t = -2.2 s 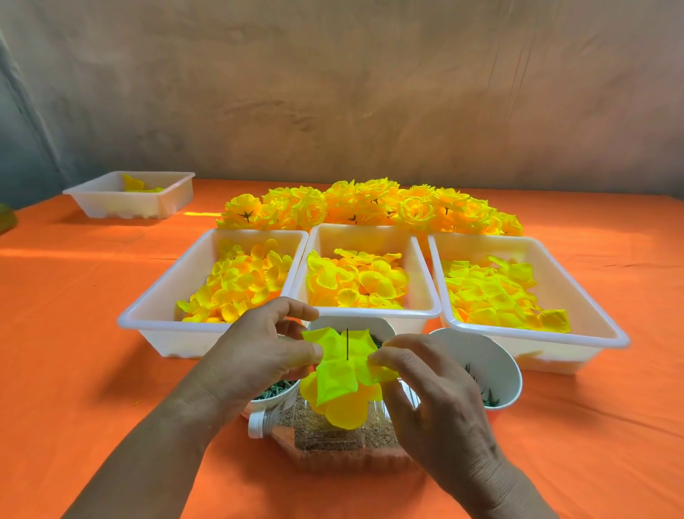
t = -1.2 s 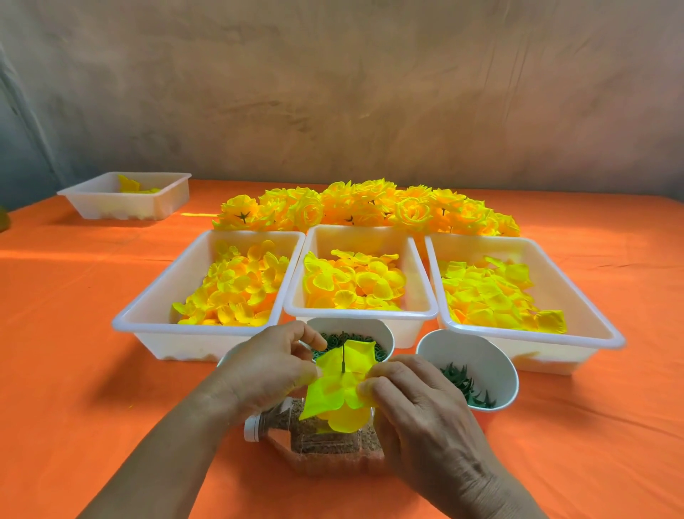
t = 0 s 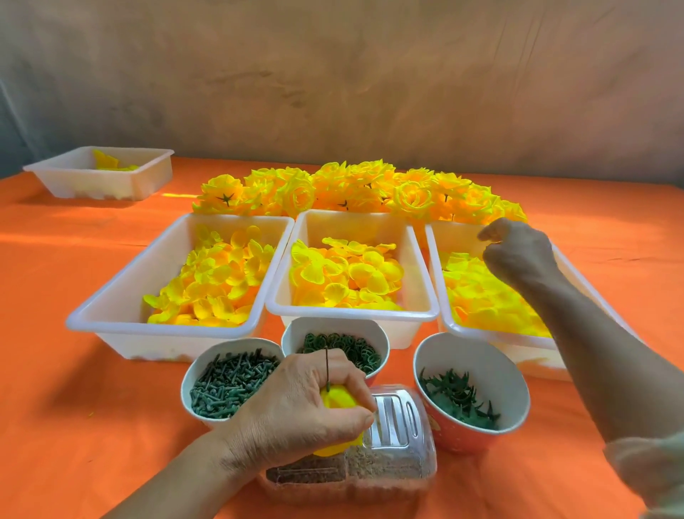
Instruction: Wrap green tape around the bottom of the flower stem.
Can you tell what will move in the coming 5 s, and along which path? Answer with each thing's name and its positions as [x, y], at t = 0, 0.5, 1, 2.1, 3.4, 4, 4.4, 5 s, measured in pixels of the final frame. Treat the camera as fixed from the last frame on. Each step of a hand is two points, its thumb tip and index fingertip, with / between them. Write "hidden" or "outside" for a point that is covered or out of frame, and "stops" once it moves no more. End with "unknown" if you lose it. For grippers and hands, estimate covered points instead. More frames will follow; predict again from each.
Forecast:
partly assembled yellow fabric flower: [340, 412] [338, 406] [337, 400] [339, 412] [337, 413] [337, 415] [337, 414] [339, 430]
yellow-green fabric petal layer: hidden hidden [457, 239] [366, 302] [328, 322] [332, 323] [330, 326] [315, 357]
right hand: [496, 252]/[479, 234] [451, 248]/[461, 250] [462, 236]/[462, 229] [373, 319]/[388, 293] [331, 351]/[313, 343] [337, 346]/[313, 335] [340, 346]/[327, 360] [354, 365]/[327, 340]

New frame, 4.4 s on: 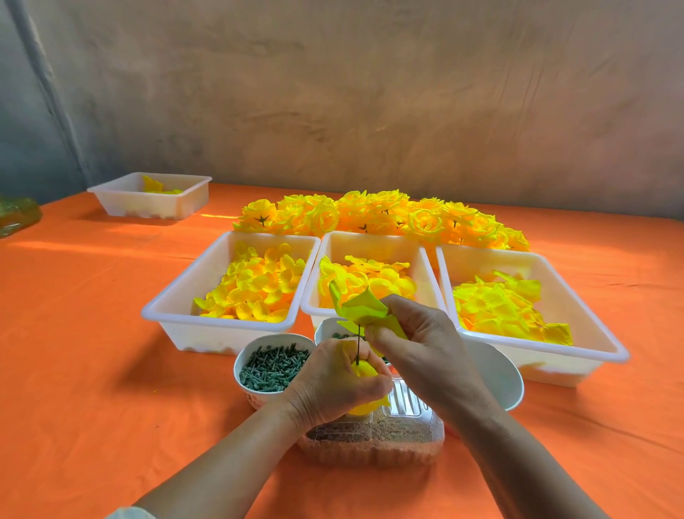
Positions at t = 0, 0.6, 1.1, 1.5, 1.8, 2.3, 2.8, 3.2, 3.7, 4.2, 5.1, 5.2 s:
partly assembled yellow fabric flower: [366, 384] [367, 399] [355, 401] [359, 400] [359, 400] [359, 400] [359, 400] [359, 400] [359, 400] [368, 398] [371, 404] [372, 403]
yellow-green fabric petal layer: [362, 314] [350, 338] [351, 349] [362, 364] [361, 362] [361, 365] [361, 364] [360, 373] [362, 371] [369, 374] stops
left hand: [392, 378]/[386, 384] [390, 372]/[383, 357] [377, 405]/[381, 313] [340, 351]/[347, 313] [338, 303]/[339, 318] [350, 328]/[346, 327] [354, 350]/[350, 329] [347, 365]/[348, 339] [348, 337]/[352, 299] [396, 370]/[391, 365] [403, 382]/[394, 359] [406, 386]/[392, 362]
right hand: [370, 328]/[363, 335] [381, 344]/[362, 320] [382, 366]/[360, 363] [429, 362]/[402, 333] [421, 332]/[403, 331] [385, 340]/[386, 335] [378, 351]/[380, 356] [382, 369]/[375, 363] [411, 329]/[404, 349] [406, 336]/[402, 352] [412, 336]/[411, 349] [420, 326]/[419, 337]

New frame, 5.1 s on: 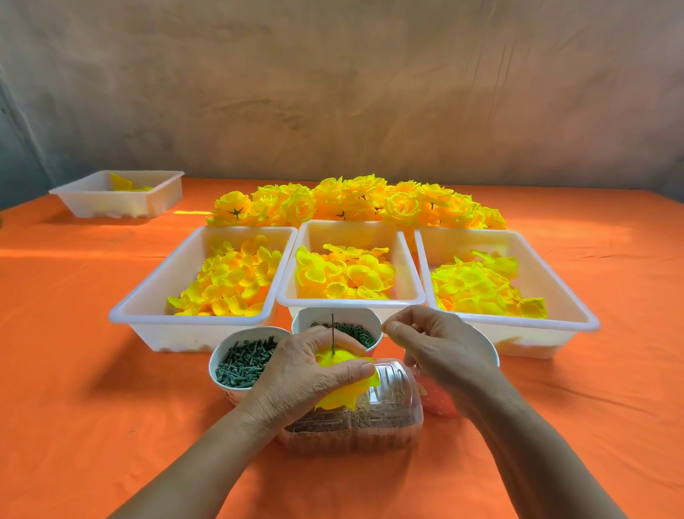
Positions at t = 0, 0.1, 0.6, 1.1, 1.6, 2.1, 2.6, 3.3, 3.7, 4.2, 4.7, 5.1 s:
partly assembled yellow fabric flower: [342, 392] [344, 391] [343, 373] stops
yellow-green fabric petal layer: hidden hidden hidden hidden hidden hidden [459, 260] [467, 228] [458, 230] [475, 226] [464, 249] [476, 234]
right hand: [385, 320]/[385, 334] [394, 310]/[393, 321] [497, 247]/[490, 243] [472, 250]/[484, 262] [474, 277]/[484, 281] [472, 279]/[482, 281] [462, 256]/[481, 257] [477, 231]/[480, 220] [475, 217]/[477, 216] [479, 222]/[483, 207] [469, 235]/[477, 232] [483, 217]/[505, 221]

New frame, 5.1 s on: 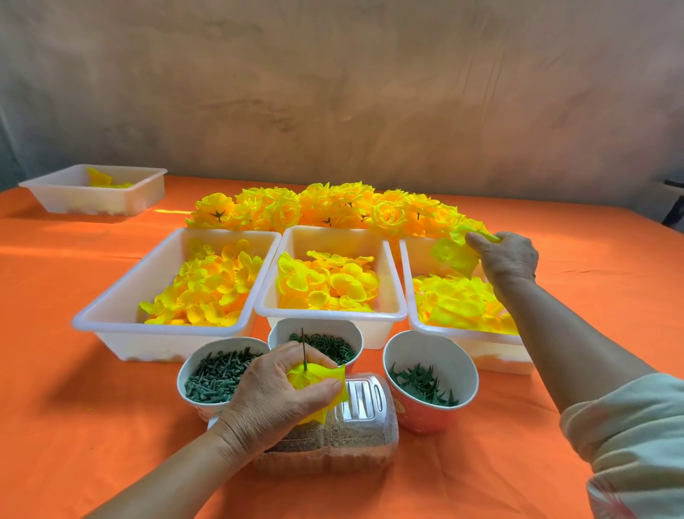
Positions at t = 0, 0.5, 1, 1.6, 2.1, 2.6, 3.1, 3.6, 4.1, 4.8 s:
yellow-green fabric petal layer: [461, 247] [429, 253] [345, 273] [346, 284] [372, 274] [370, 268] [371, 274] [368, 262] [346, 269] [341, 270]
left hand: [340, 385]/[335, 365] [331, 405]/[334, 327] [331, 258]/[330, 275] [347, 269]/[340, 273] [367, 283]/[358, 282] [368, 272]/[355, 275] [359, 270]/[348, 275] [353, 266]/[340, 276] [341, 285]/[345, 275] [338, 289]/[337, 290]
right hand: [467, 231]/[489, 235] [427, 240]/[437, 241] [346, 258]/[353, 263] [349, 262]/[359, 266] [371, 259]/[378, 257] [370, 275]/[387, 284] [376, 271]/[393, 281] [367, 272]/[368, 276] [346, 283]/[345, 284] [346, 282]/[343, 279]

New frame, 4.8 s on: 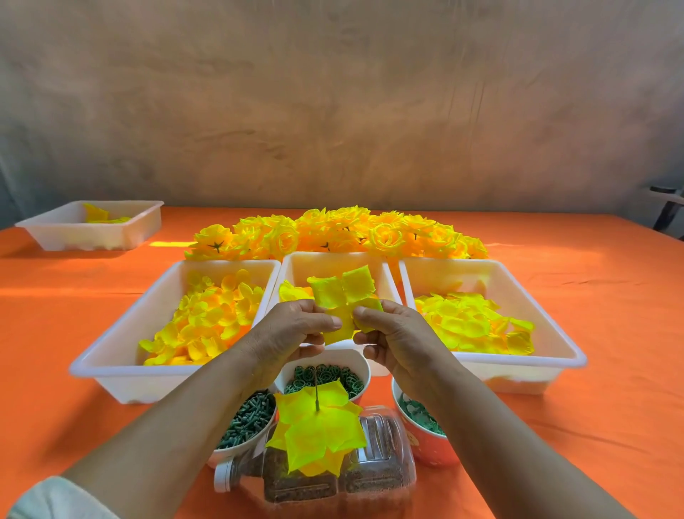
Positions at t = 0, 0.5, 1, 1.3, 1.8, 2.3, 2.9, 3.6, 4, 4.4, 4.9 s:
yellow-green fabric petal layer: [344, 300] [346, 305] [322, 323] [310, 311] [309, 310] [309, 327] [305, 369] [308, 375] stops
left hand: [342, 320]/[341, 319] [331, 310]/[318, 312] [334, 302]/[327, 308] [305, 311]/[307, 296] [308, 304]/[317, 290] [314, 310]/[318, 293] [310, 357]/[313, 330] [309, 364]/[313, 338] stops
right hand: [349, 312]/[346, 309] [351, 313]/[347, 312] [336, 333]/[339, 325] [347, 318]/[339, 304] [325, 301]/[325, 274] [319, 319]/[313, 304] [319, 360]/[311, 346] [320, 365]/[312, 353] stops

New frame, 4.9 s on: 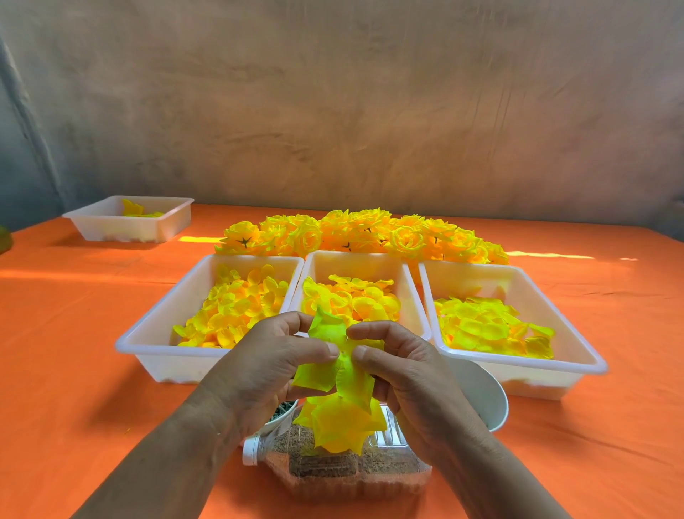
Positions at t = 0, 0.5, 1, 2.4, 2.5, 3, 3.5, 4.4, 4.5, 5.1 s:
yellow-green fabric petal layer: [339, 357] [338, 357] [339, 359] [341, 376] [341, 377] [340, 386] [340, 397] [357, 398] stops
left hand: [338, 350]/[340, 327] [336, 351]/[339, 329] [335, 357]/[340, 331] [336, 375]/[339, 351] [336, 373]/[337, 352] [332, 374]/[328, 345] [329, 369]/[321, 338] [383, 421]/[383, 390] [383, 421]/[382, 391] [381, 416]/[379, 383]
right hand: [349, 352]/[344, 337] [347, 355]/[342, 338] [349, 355]/[342, 339] [348, 365]/[341, 353] [348, 364]/[343, 357] [349, 374]/[351, 373] [361, 377]/[370, 356] [431, 391]/[424, 399] [432, 400]/[420, 410] [438, 401]/[426, 399]

